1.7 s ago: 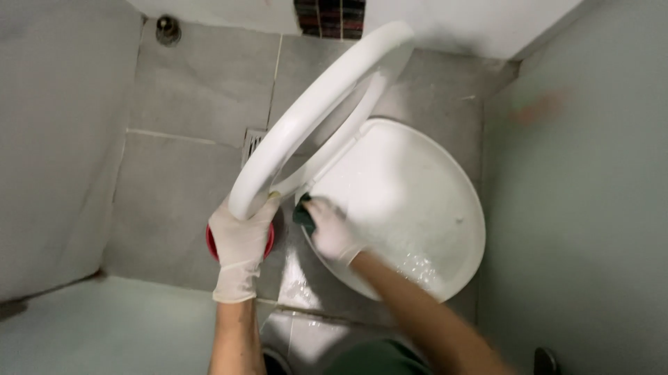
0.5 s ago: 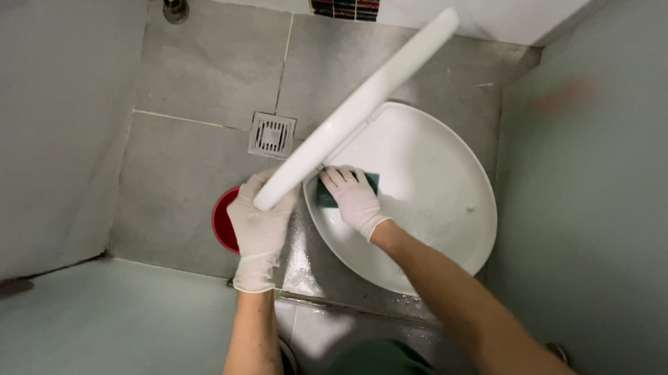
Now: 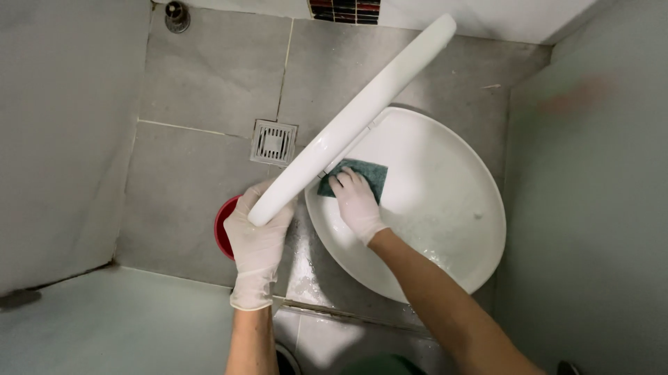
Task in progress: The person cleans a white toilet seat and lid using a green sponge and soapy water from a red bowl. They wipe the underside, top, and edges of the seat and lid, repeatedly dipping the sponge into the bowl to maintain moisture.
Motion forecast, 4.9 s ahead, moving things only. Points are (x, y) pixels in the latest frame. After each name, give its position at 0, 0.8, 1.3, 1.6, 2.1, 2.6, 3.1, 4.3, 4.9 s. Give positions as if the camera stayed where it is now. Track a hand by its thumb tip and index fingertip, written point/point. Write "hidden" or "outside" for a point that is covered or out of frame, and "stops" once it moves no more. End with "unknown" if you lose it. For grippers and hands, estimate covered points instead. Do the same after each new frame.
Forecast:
white toilet seat with lid: (391, 172) (384, 162) (381, 167) (379, 184) (364, 176) (373, 158) (368, 154) (393, 171) (399, 174)
green sponge: (355, 180) (352, 179) (354, 187) (365, 162) (385, 143) (422, 136) (417, 129) (374, 259) (419, 268)
left hand: (292, 195)/(280, 183) (290, 197)/(277, 185) (281, 201)/(268, 193) (285, 204)/(270, 193) (288, 210)/(271, 197) (291, 215)/(275, 196) (291, 212)/(284, 193) (301, 217)/(294, 198) (305, 209)/(299, 190)
right hand: (342, 194)/(332, 177) (350, 202)/(329, 178) (339, 209)/(331, 182) (344, 193)/(346, 165) (361, 168)/(368, 140) (399, 150)/(406, 123) (392, 156)/(398, 128) (380, 270)/(375, 257) (412, 277)/(416, 274)

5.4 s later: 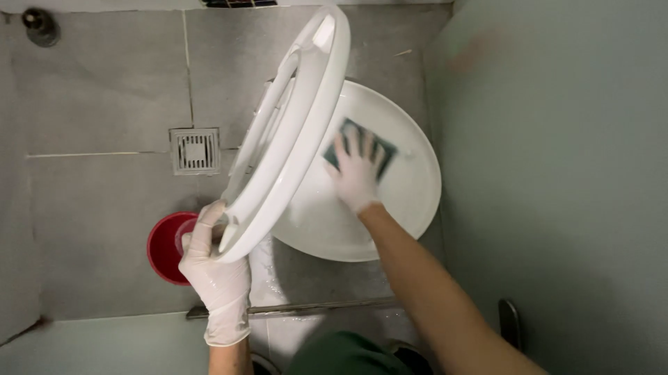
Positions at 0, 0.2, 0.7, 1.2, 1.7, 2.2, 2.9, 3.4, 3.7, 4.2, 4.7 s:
white toilet seat with lid: (318, 161) (324, 155) (309, 156) (331, 156) (327, 174) (335, 180) (325, 206) (325, 214) stops
green sponge: (359, 152) (317, 206) (314, 154) (387, 152) (408, 168) (275, 146) (275, 153) (310, 121) (306, 134) (305, 138) (295, 149)
left hand: (237, 225)/(223, 204) (232, 232)/(221, 210) (227, 229)/(211, 214) (286, 235)/(280, 202) (311, 243)/(316, 223) (357, 268)/(351, 236) (316, 283)/(322, 256) (318, 265)/(286, 230) stops
right hand: (327, 166)/(339, 135) (307, 229)/(294, 207) (308, 175)/(290, 155) (392, 172)/(391, 160) (415, 184)/(419, 164) (276, 157)/(266, 151) (284, 160)/(268, 145) (310, 127)/(306, 121) (302, 136)/(291, 130) (301, 140)/(296, 140) (285, 156)/(279, 154)

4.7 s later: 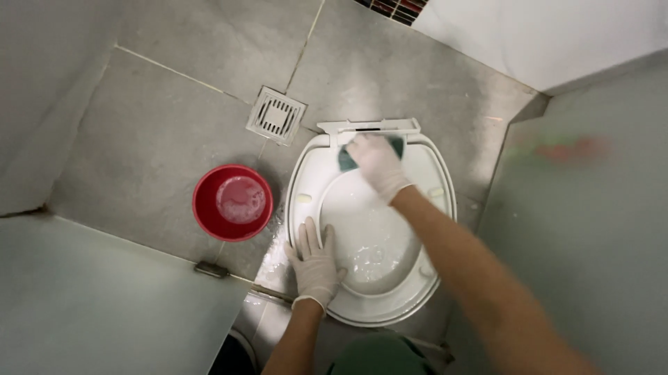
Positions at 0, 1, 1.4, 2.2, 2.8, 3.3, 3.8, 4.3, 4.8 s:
green sponge: (369, 152) (427, 145) (427, 143) (423, 142) (372, 139) (352, 127) (335, 129) (331, 138) (344, 171)
left hand: (344, 270)/(327, 222) (343, 272)/(323, 223) (341, 272)/(324, 223) (342, 271)/(324, 221) (341, 270)/(325, 221) (340, 267)/(326, 220) (340, 267)/(327, 220) (336, 256)/(328, 219) (343, 262)/(331, 217)
right hand: (357, 154)/(352, 149) (430, 150)/(420, 138) (440, 141)/(426, 134) (425, 141)/(419, 128) (381, 145)/(368, 127) (324, 132)/(321, 132) (315, 144)/(317, 146) (340, 135)/(337, 135) (333, 185)/(326, 179)

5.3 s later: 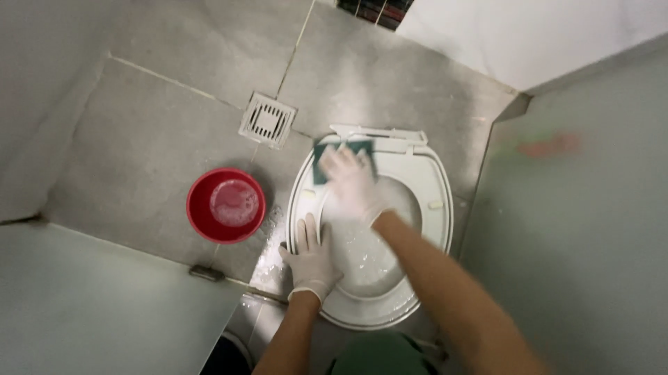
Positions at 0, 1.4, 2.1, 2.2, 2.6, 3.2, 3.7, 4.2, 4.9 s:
white toilet seat with lid: (368, 227) (376, 212) (370, 211) (369, 211) (363, 211) (362, 215) (359, 207) (355, 204) (374, 211)
green sponge: (342, 160) (360, 279) (363, 284) (370, 286) (449, 222) (440, 230) (426, 167) (393, 140) (331, 176)
left hand: (338, 273)/(325, 223) (295, 236)/(282, 236) (296, 253)/(291, 259) (295, 253)/(295, 259) (301, 259)/(296, 263) (303, 259)/(301, 263) (307, 263)/(306, 271) (302, 264)/(301, 272) (302, 260)/(295, 259)
right hand: (328, 185)/(321, 157) (351, 300)/(346, 280) (333, 290)/(337, 282) (348, 283)/(349, 286) (434, 233)/(444, 234) (431, 237)/(444, 234) (407, 174)/(416, 154) (380, 152)/(372, 139) (327, 193)/(308, 178)

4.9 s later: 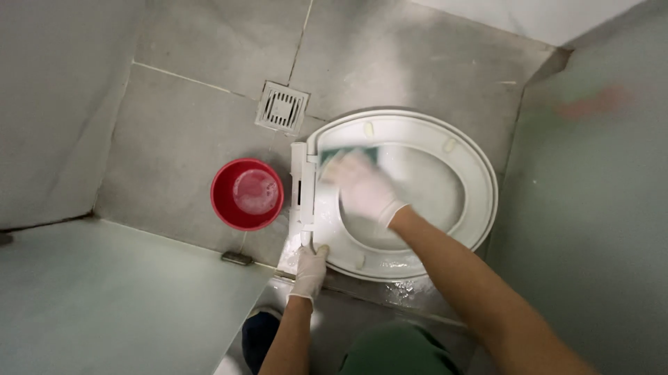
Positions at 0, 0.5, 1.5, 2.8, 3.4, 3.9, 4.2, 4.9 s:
white toilet seat with lid: (397, 195) (399, 192) (411, 125) (366, 153) (298, 93) (246, 101) (251, 66) (249, 157)
green sponge: (348, 161) (382, 172) (479, 175) (473, 200) (329, 173) (273, 175) (269, 126) (262, 101)
red bowl: (247, 195) (247, 195) (247, 195) (247, 195) (242, 194) (157, 99) outside outside
left hand: (327, 246)/(320, 245) (340, 250)/(326, 219) (417, 257)/(413, 224) (282, 255)/(274, 252) (235, 224)/(208, 230) (150, 153)/(136, 135) outside outside
right hand: (344, 178)/(325, 165) (372, 173)/(381, 162) (477, 190)/(457, 172) (517, 153)/(470, 154) (299, 207)/(345, 92) (217, 240)/(331, 106) (216, 185)/(329, 62) (214, 146)/(319, 28)

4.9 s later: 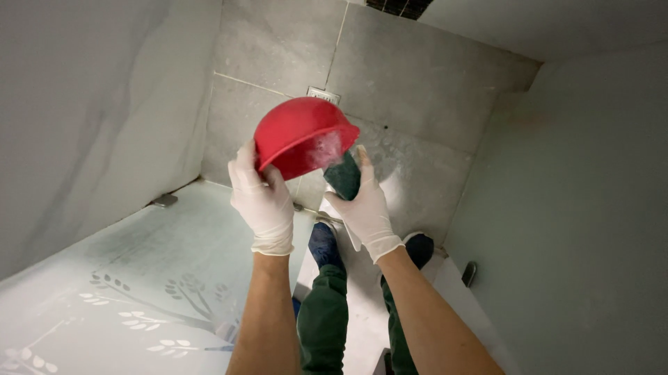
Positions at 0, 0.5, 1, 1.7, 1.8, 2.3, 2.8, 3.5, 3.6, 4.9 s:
white toilet seat with lid: (339, 198) (350, 128) (374, 144) (401, 170) (395, 171) (376, 156) (402, 182) (401, 175) (401, 178) (422, 167)
green sponge: (342, 176) (360, 150) (403, 180) (430, 216) (428, 217) (399, 208) (412, 220) (408, 211) (401, 211) (445, 191)
red bowl: (304, 138) (275, 152) (311, 171) (346, 185) stops
left hand: (264, 166)/(249, 140) (264, 182)/(240, 168) (305, 191)/(295, 184) (336, 202)/(327, 193) (333, 204)/(326, 194) (389, 181)/(389, 148) (407, 170)/(415, 155) (399, 170)/(409, 161) (395, 171)/(407, 162) (434, 179)/(437, 174)
right hand: (327, 194)/(363, 143) (354, 180)/(384, 124) (400, 201)/(403, 160) (421, 221)/(440, 191) (419, 224)/(441, 200) (388, 216)/(406, 183) (429, 201)/(431, 197) (412, 203)/(420, 198) (413, 194)/(419, 200) (452, 191)/(455, 187)

